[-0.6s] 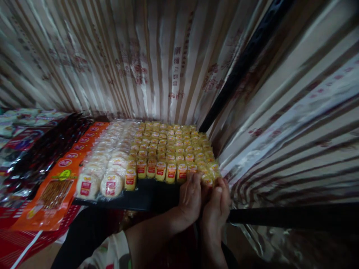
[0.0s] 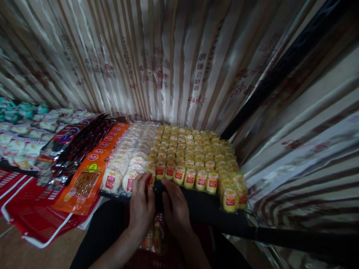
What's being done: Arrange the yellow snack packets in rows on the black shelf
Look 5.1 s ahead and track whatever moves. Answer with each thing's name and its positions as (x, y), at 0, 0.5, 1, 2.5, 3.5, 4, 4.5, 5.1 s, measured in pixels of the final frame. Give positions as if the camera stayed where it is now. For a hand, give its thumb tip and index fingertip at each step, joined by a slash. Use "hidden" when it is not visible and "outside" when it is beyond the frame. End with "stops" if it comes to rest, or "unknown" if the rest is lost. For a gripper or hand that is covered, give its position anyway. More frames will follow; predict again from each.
yellow snack packet with red label: (150, 178) (152, 177) (175, 182) (215, 189) stops
left hand: (151, 186)/(151, 174) (152, 183)/(148, 168) (175, 184)/(170, 177) (212, 192)/(213, 182) (145, 217)/(148, 219) unknown
right hand: (165, 194)/(161, 182) (160, 192)/(155, 180) (185, 195)/(182, 183) (238, 199)/(236, 190) unknown

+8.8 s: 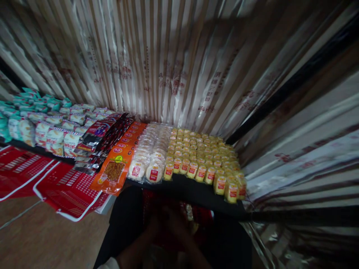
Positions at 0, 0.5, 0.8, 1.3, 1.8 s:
yellow snack packet with red label: hidden (173, 204) (179, 190) (180, 171) (178, 169)
left hand: (164, 212)/(166, 211) (170, 215)/(171, 207) (175, 199)/(173, 186) (177, 192)/(181, 180) (176, 189)/(180, 179)
right hand: (165, 215)/(160, 212) (175, 209)/(175, 199) (181, 195)/(181, 185) (182, 173)/(183, 167) (182, 176)/(182, 173)

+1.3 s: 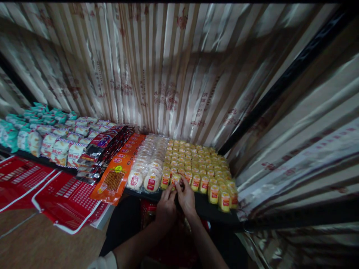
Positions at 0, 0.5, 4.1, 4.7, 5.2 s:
yellow snack packet with red label: hidden hidden hidden (175, 214) (178, 203)
right hand: (177, 182)/(178, 176) (177, 184)/(177, 182) (168, 216)/(165, 216) (175, 217)/(172, 213) (185, 210)/(176, 208)

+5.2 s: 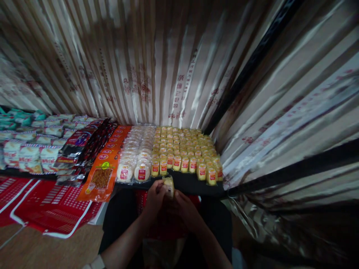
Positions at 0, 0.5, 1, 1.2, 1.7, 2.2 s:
yellow snack packet with red label: (169, 187) (171, 186) (171, 185) (173, 182) (175, 183) (174, 177)
left hand: (165, 186)/(166, 184) (167, 186)/(167, 185) (164, 180)/(167, 181) (167, 185)/(166, 180) (168, 184)/(167, 179) (171, 177)/(170, 166)
right hand: (176, 192)/(168, 191) (177, 191)/(173, 189) (176, 190)/(175, 181) (181, 187)/(184, 175) (179, 184)/(183, 174) (175, 183)/(175, 177)

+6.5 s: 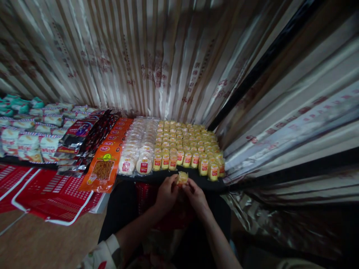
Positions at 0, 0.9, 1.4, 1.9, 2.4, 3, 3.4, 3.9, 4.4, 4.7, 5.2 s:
yellow snack packet with red label: (182, 179) (182, 162) (185, 159) stops
left hand: (176, 187)/(178, 176) (174, 176)/(178, 167) (169, 166)/(172, 155) (169, 157)/(168, 145) (170, 145)/(165, 136) (180, 137)/(175, 131) (183, 137)/(176, 130) (185, 134)/(180, 128) (182, 128)/(178, 124) (191, 132)/(187, 127) (192, 140)/(190, 132)
right hand: (182, 185)/(180, 178) (184, 167)/(181, 168) (180, 158)/(187, 151) (175, 157)/(183, 149) (174, 156)/(182, 148) (175, 157)/(182, 148) (175, 157)/(182, 149) (175, 157)/(182, 149) (174, 157)/(181, 150) (174, 158)/(182, 149) (182, 159)/(192, 150)

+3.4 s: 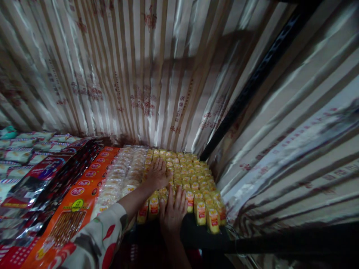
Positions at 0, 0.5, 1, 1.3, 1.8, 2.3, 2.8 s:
left hand: (172, 172)/(165, 162) (174, 168)/(169, 159) (172, 159)/(167, 153) (181, 164)/(177, 157) (181, 177)/(179, 165) (206, 249)/(213, 231) (216, 246)/(222, 236)
right hand: (162, 200)/(171, 188) (162, 200)/(171, 188) (162, 200)/(171, 188) (162, 200)/(172, 188) (171, 204)/(182, 191) (222, 202)/(225, 197) (227, 202)/(223, 197)

